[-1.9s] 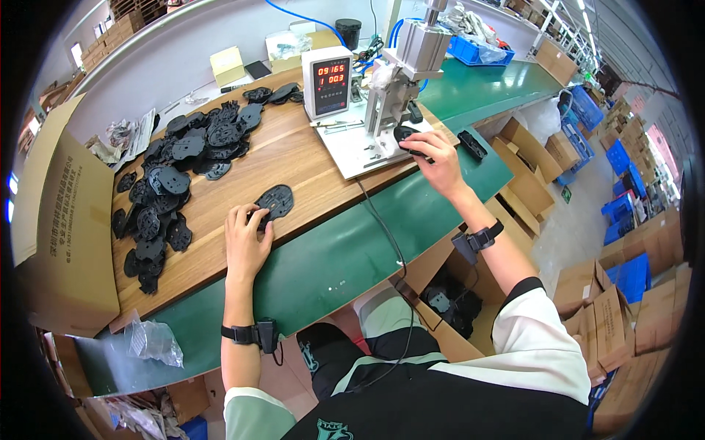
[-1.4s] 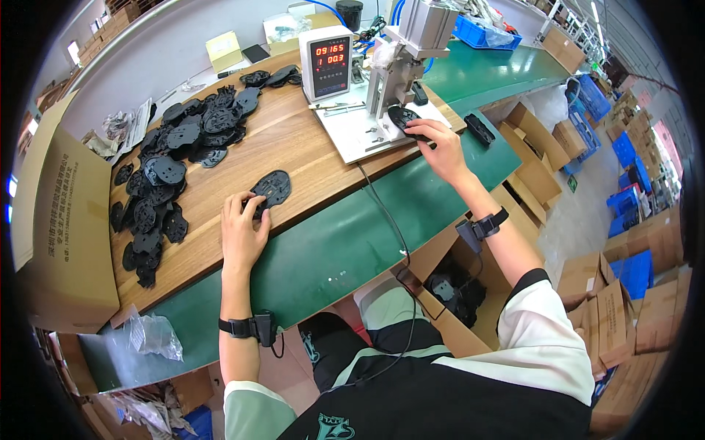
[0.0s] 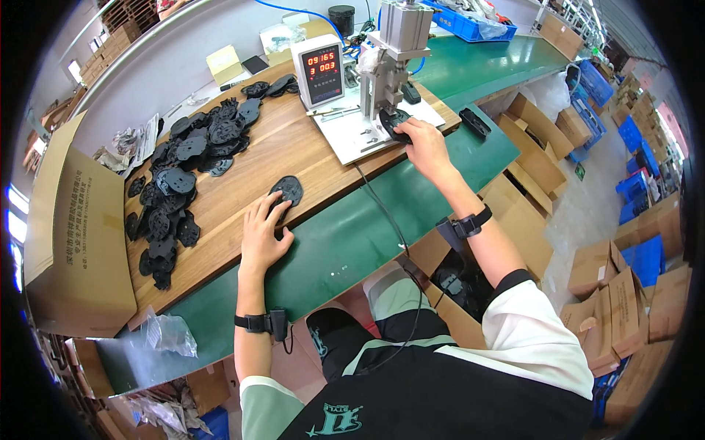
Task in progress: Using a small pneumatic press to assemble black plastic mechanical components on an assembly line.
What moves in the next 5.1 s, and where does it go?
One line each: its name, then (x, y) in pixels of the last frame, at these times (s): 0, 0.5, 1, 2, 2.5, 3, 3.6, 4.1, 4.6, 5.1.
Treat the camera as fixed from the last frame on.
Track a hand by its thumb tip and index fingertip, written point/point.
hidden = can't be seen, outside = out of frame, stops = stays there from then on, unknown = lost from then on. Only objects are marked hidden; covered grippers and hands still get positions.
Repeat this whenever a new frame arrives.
black oval plastic plate: (395, 124) (392, 124) (391, 125) (486, 270) (458, 291) hidden hidden hidden hidden hidden
black oval plastic plate: (284, 195) (255, 197) (239, 201) (393, 122) (391, 123) (394, 123) (400, 125) (393, 126) (391, 126) (453, 151)
black oval plastic plate: hidden hidden hidden hidden hidden hidden hidden (238, 230) (291, 210) (395, 128)
black oval plastic plate: hidden hidden hidden hidden hidden hidden hidden (209, 224) (278, 193) (278, 193)
left hand: (285, 229)/(288, 203) (252, 205)/(250, 197) (239, 210)/(231, 200) (394, 143)/(405, 123) (390, 148)/(403, 124) (394, 145)/(407, 115) (295, 185)/(275, 157) (260, 242)/(244, 229) (295, 217)/(293, 197) (393, 149)/(407, 129)
right hand: (412, 141)/(399, 131) (407, 144)/(397, 131) (407, 143)/(396, 132) (484, 270)/(486, 261) (461, 297)/(460, 288) (437, 187)/(437, 158) (415, 140)/(403, 128) (405, 142)/(397, 131) (405, 138)/(394, 131) (457, 162)/(457, 147)

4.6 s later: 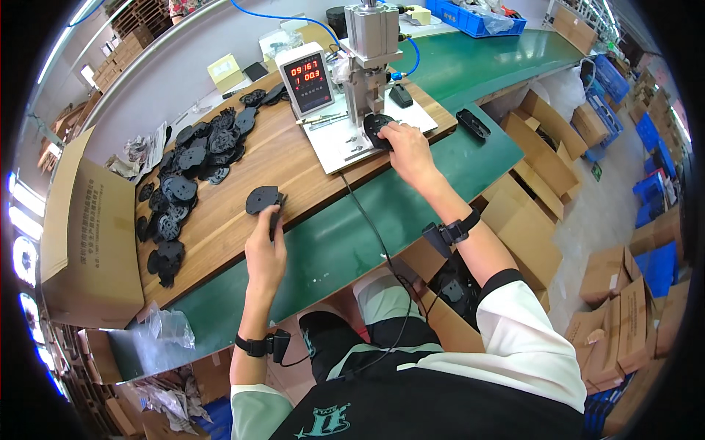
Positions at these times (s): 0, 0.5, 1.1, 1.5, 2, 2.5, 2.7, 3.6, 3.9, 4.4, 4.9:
black oval plastic plate: (380, 131) (441, 156) (466, 292) hidden hidden hidden hidden hidden hidden hidden hidden
black oval plastic plate: (275, 218) (380, 134) (381, 128) (374, 129) (381, 126) (381, 131) (382, 130) (382, 129) (444, 166) (474, 283) (457, 288)
black oval plastic plate: (263, 200) (263, 200) (263, 200) (263, 200) (263, 200) (257, 196) (244, 196) (287, 194) (367, 144) (382, 127) (381, 128)
left hand: (280, 225)/(277, 206) (379, 156)/(393, 134) (385, 152)/(394, 130) (375, 152)/(388, 126) (382, 151)/(388, 120) (277, 201)/(287, 175) (265, 200)/(274, 184) (299, 205)/(296, 179) (369, 165)/(385, 143) (386, 151)/(400, 131) (387, 155)/(399, 135)
right hand: (395, 143)/(383, 136) (446, 168)/(445, 152) (465, 295)/(467, 287) (455, 269)/(455, 259) (395, 151)/(385, 131) (395, 147)/(385, 136) (397, 146)/(386, 135) (396, 140)/(386, 134) (449, 178)/(448, 165) (473, 283)/(475, 275) (453, 294)/(453, 286)

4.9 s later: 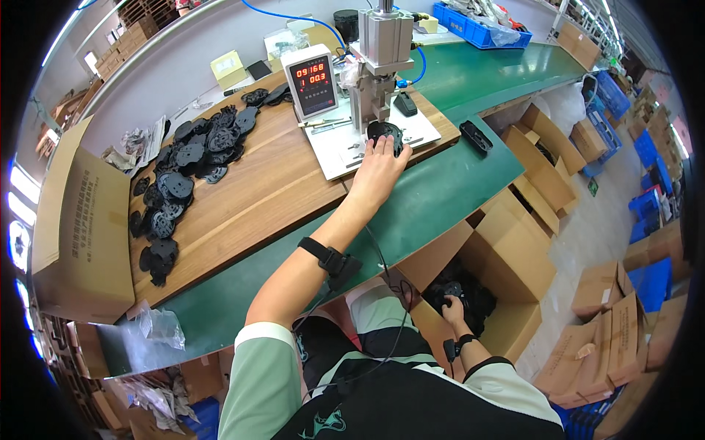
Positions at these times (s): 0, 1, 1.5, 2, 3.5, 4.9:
black oval plastic plate: (384, 137) (380, 146) (380, 143) (381, 140) (447, 291) hidden
black oval plastic plate: (215, 174) (215, 174) (218, 178) (257, 214) (386, 137) (386, 140)
left hand: (387, 164)/(401, 144) (364, 166)/(363, 119) (237, 196)/(226, 180) (274, 228)/(266, 202) (386, 159)/(400, 142) (244, 150)/(240, 133)
right hand: (445, 304)/(445, 296) (400, 156)/(390, 138) (402, 157)/(390, 141) (397, 156)/(387, 141) (448, 295)/(449, 285) (402, 157)/(391, 145)

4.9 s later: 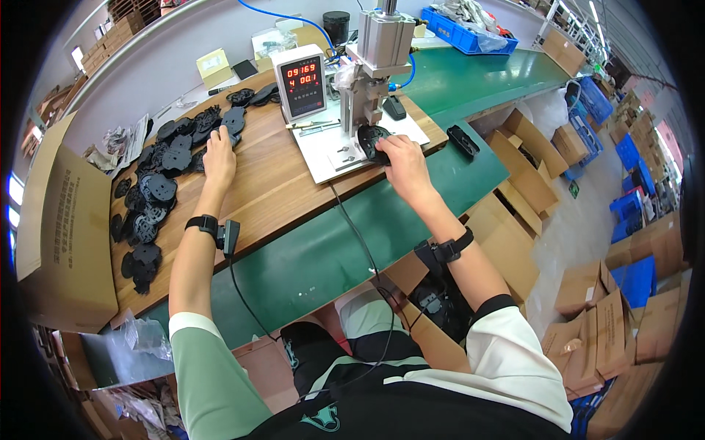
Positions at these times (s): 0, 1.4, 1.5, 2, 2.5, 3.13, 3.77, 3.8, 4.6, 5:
black oval plastic plate: (376, 144) (460, 267) (456, 280) (433, 302) hidden hidden hidden hidden hidden hidden
black oval plastic plate: (226, 139) (372, 140) (370, 141) (377, 140) (372, 140) (374, 142) (375, 142) (376, 143) (411, 142) (464, 264)
black oval plastic plate: hidden hidden hidden hidden hidden hidden (220, 177) (223, 176) (341, 164) (368, 142)
left hand: (228, 152)/(225, 134) (373, 163)/(384, 143) (373, 163)/(384, 143) (376, 165)/(389, 145) (373, 164)/(390, 134) (244, 161)/(223, 138) (225, 195)/(219, 176) (225, 195)/(220, 176) (332, 190)/(345, 166) (366, 164)/(384, 143)
right hand: (391, 161)/(381, 150) (456, 270)/(460, 259) (454, 285)/(457, 276) (429, 305)/(430, 296) (406, 206)/(409, 176) (386, 163)/(381, 149) (386, 162)/(380, 150) (387, 163)/(381, 150) (414, 153)/(413, 140) (463, 267)/(465, 261)

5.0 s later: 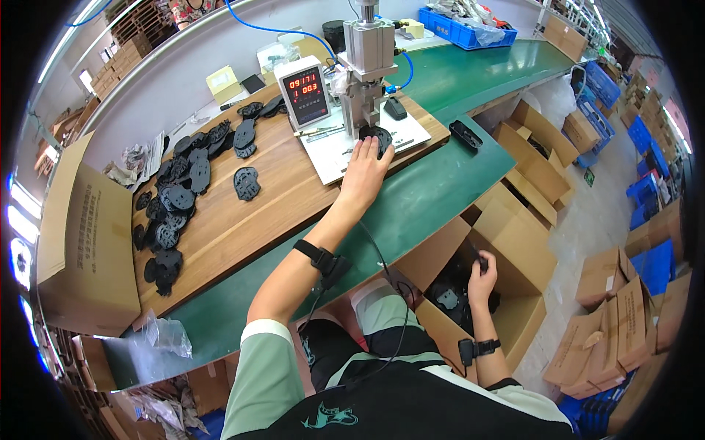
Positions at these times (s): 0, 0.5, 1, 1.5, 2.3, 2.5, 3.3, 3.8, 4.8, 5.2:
black oval plastic plate: (478, 257) (451, 294) hidden hidden hidden hidden hidden hidden hidden hidden
black oval plastic plate: (376, 141) (380, 139) (378, 139) (380, 138) (384, 141) (384, 142) (385, 140) (476, 230) hidden hidden
black oval plastic plate: (246, 184) (246, 184) (246, 184) (246, 184) (260, 181) (263, 181) (285, 178) (377, 143) stops
left hand: (375, 163)/(391, 141) (382, 163)/(393, 140) (380, 163)/(389, 141) (383, 165)/(392, 129) (269, 190)/(265, 183) (267, 190)/(264, 185) (291, 198)/(290, 176) (380, 165)/(392, 146) (385, 164)/(392, 144) (394, 162)/(397, 126)
right hand: (477, 261)/(479, 254) (450, 297)/(451, 290) (442, 273)/(439, 265) (395, 163)/(390, 142) (399, 157)/(390, 145) (399, 158)/(391, 146) (402, 156)/(393, 145) (472, 235)/(477, 227) (442, 241)/(443, 227) (397, 160)/(392, 137)

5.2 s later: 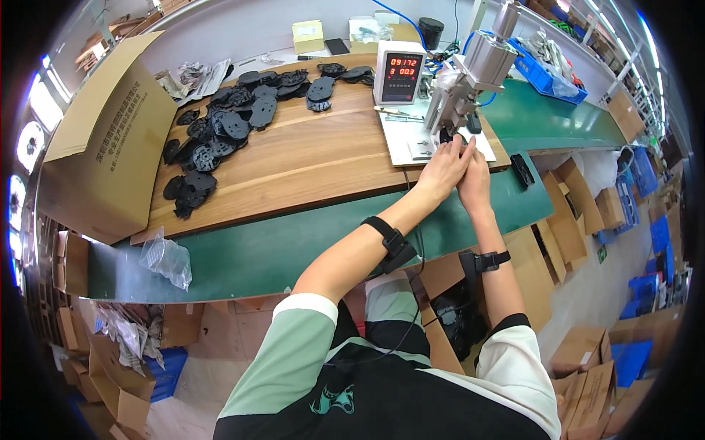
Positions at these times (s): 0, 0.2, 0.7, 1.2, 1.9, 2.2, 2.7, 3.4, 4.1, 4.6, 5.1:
black oval plastic plate: (453, 142) (452, 147) (453, 146) (453, 147) (497, 212) (487, 293) (454, 310) hidden hidden hidden hidden
black oval plastic plate: (318, 104) (318, 104) (322, 103) (342, 142) (429, 156) (461, 144) (459, 140) (455, 141) (462, 147) (455, 145) (455, 143)
black oval plastic plate: (321, 89) (321, 89) (321, 89) (321, 89) (321, 89) (321, 89) (321, 89) (321, 89) (321, 89) (335, 124) (353, 132)
left hand: (453, 168)/(469, 136) (420, 159)/(428, 130) (337, 131)/(323, 105) (348, 159)/(345, 145) (407, 177)/(429, 161) (442, 165)/(463, 153) (445, 161)/(463, 148) (440, 162)/(455, 151) (432, 159)/(450, 129) (329, 131)/(314, 112) (332, 146)/(342, 125)
right hand: (456, 167)/(460, 145) (463, 168)/(461, 153) (463, 169)/(459, 154) (459, 167)/(457, 152) (494, 226)/(501, 214) (481, 303)/(489, 293) (449, 309)/(453, 304) (456, 293)/(460, 285) (458, 165)/(458, 154) stops

